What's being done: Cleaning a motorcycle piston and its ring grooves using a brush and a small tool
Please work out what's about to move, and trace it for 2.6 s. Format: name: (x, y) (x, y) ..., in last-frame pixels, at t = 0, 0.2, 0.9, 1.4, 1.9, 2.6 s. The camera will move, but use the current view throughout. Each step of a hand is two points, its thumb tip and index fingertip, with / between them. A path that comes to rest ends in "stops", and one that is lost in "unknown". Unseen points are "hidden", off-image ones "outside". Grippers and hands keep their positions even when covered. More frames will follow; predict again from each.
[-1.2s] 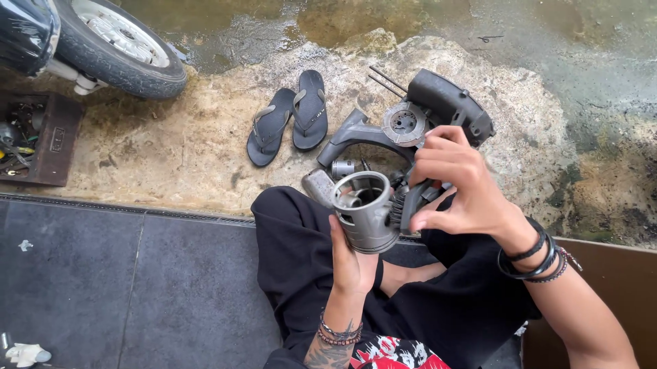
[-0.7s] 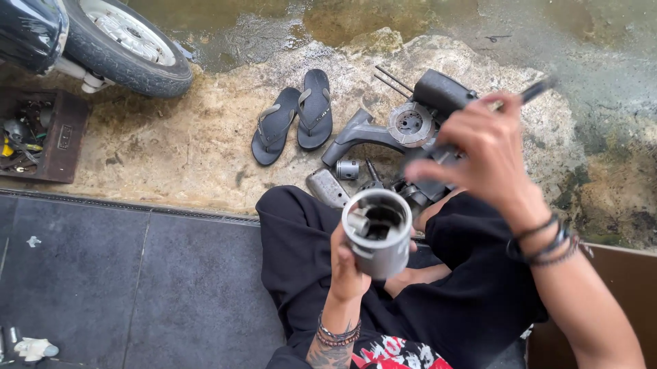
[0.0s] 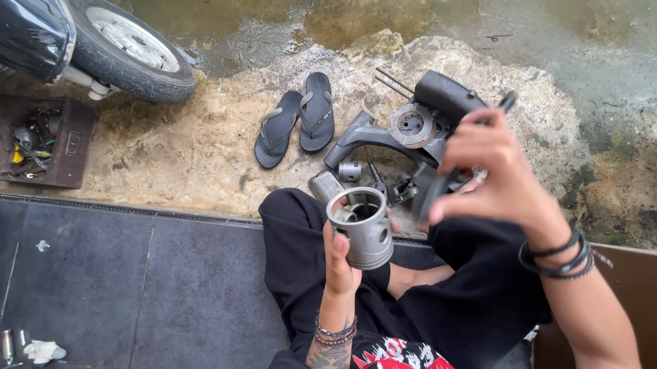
large silver metal piston: (361, 228) (376, 223) (382, 218) (373, 220) (361, 219) (376, 226)
black-handled wire brush: (450, 174) (427, 194) (441, 219) (436, 185) (455, 155) (430, 208)
left hand: (346, 235)/(364, 198) (365, 229)/(351, 194) (371, 218)/(365, 188) (370, 227)/(365, 196) (355, 221)/(352, 190) (378, 230)/(376, 189)
right hand: (429, 227)/(443, 188) (420, 251)/(428, 209) (443, 253)/(437, 217) (420, 204)/(447, 177) (428, 182)/(464, 159) (423, 232)/(450, 207)

